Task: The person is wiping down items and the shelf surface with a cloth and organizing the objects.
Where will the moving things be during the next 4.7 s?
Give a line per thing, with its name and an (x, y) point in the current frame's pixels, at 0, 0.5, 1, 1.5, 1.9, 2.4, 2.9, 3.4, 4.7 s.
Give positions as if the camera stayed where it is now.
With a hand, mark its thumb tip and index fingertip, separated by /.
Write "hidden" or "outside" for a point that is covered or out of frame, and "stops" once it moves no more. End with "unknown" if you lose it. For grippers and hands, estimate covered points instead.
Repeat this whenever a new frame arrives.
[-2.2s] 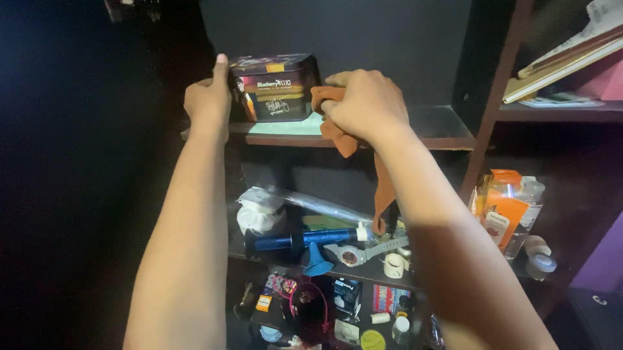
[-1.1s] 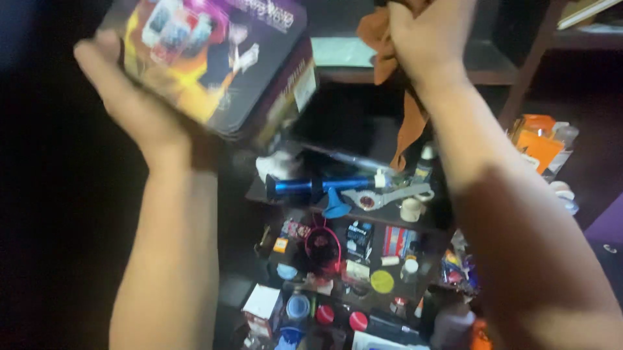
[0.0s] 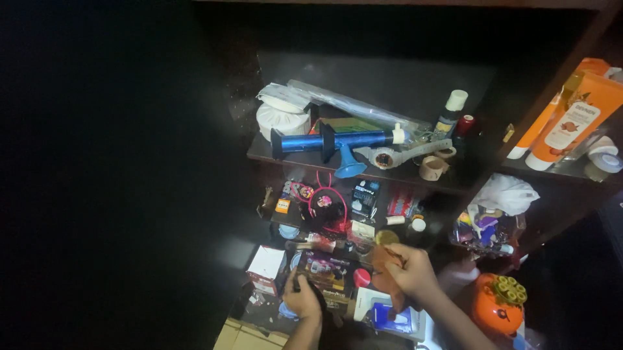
dark printed tin box: (324, 276) (324, 282) (320, 292) (316, 294) (327, 305) hidden hidden hidden hidden
orange cloth: (386, 275) (379, 278) (369, 283) (367, 270) (417, 183) outside outside outside outside
left hand: (301, 277)/(295, 269) (301, 296)/(294, 282) (292, 301)/(288, 295) (299, 290)/(287, 274) (321, 167)/(316, 146) outside outside outside outside
right hand: (392, 265)/(386, 250) (384, 272)/(377, 258) (373, 275)/(365, 259) (374, 262)/(364, 244) (426, 161)/(423, 171) outside outside outside outside

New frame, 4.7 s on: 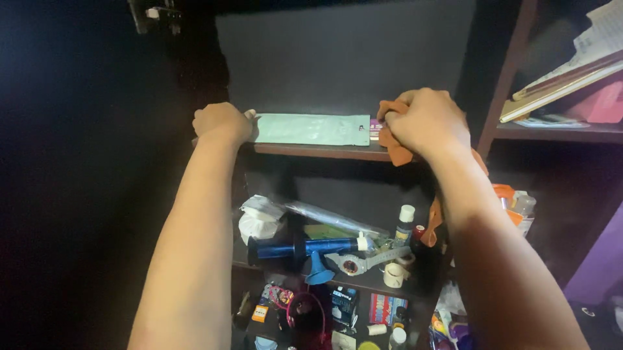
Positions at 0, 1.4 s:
light green mask packet: (307, 129) (284, 80)
purple receipt book: (376, 130) (205, 89)
left hand: (244, 117)/(229, 128) (277, 86)/(258, 82)
right hand: (395, 119)/(394, 120) (406, 113)/(405, 111)

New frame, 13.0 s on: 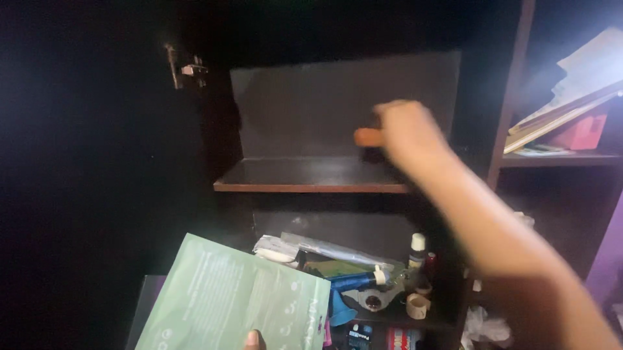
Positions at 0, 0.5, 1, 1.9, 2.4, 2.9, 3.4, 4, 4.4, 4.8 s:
orange cloth: (368, 137) (375, 167) (425, 170) outside outside outside outside outside outside outside
light green mask packet: hidden hidden (251, 344) outside outside outside stops
purple receipt book: hidden hidden (137, 340) outside outside outside outside outside outside outside
right hand: (381, 143)/(385, 141) (362, 163)/(365, 161) (430, 168)/(446, 167) outside outside outside outside outside/(301, 342) outside outside

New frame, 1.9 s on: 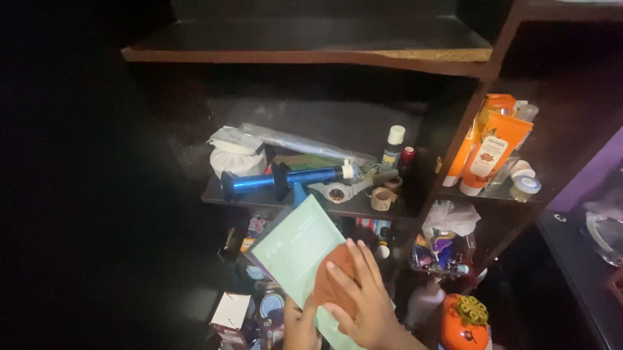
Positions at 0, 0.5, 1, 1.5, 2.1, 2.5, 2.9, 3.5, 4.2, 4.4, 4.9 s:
orange cloth: (333, 277) (341, 296) (350, 302) (305, 311) (262, 258) (269, 286) (250, 278) (241, 259) (269, 254) (298, 239) (287, 284)
light green mask packet: (304, 258) (332, 304) (309, 313) stops
purple receipt book: (257, 251) outside (325, 335) (286, 282) (269, 296) (261, 286) (256, 273) (260, 299) (261, 299) (265, 292) (252, 270)
left hand: (315, 298)/(310, 285) (321, 319)/(328, 304) (302, 336)/(301, 330) (280, 311)/(299, 293) (252, 300)/(273, 268) (219, 291)/(255, 267) (222, 284)/(256, 263) (267, 317)/(279, 281) (254, 317)/(277, 288) (239, 298)/(277, 276) (215, 281)/(253, 259)
right hand: (325, 307)/(328, 266) (344, 318)/(331, 293) (354, 309)/(338, 299) (307, 342)/(296, 303) (257, 258)/(252, 223) (278, 295)/(248, 296) (234, 292)/(216, 265) (223, 240)/(239, 223) (266, 237)/(266, 220) (292, 217)/(293, 185) (268, 334)/(253, 314)

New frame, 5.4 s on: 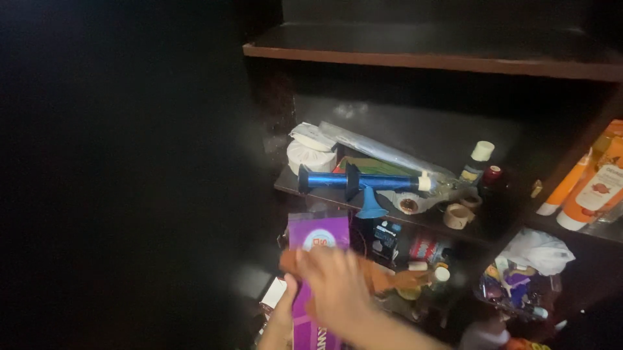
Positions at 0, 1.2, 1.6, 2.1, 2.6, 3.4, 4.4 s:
orange cloth: (362, 274) (303, 343) (385, 304) (359, 304) (384, 274) (296, 301) (411, 315)
purple receipt book: (318, 272) (284, 249) (305, 260) (320, 228) (305, 264) (278, 230) (353, 206)
left hand: (288, 280)/(315, 278) (251, 240)/(289, 203) (271, 237)/(298, 199) (321, 263)/(301, 221) (273, 256)/(315, 224) (256, 245)/(287, 206) (324, 229)/(327, 202)
right hand: (311, 273)/(298, 244) (311, 342)/(306, 328) (392, 284)/(376, 268) (358, 315)/(354, 296) (373, 265)/(384, 237) (294, 317)/(294, 286) (415, 284)/(406, 268)

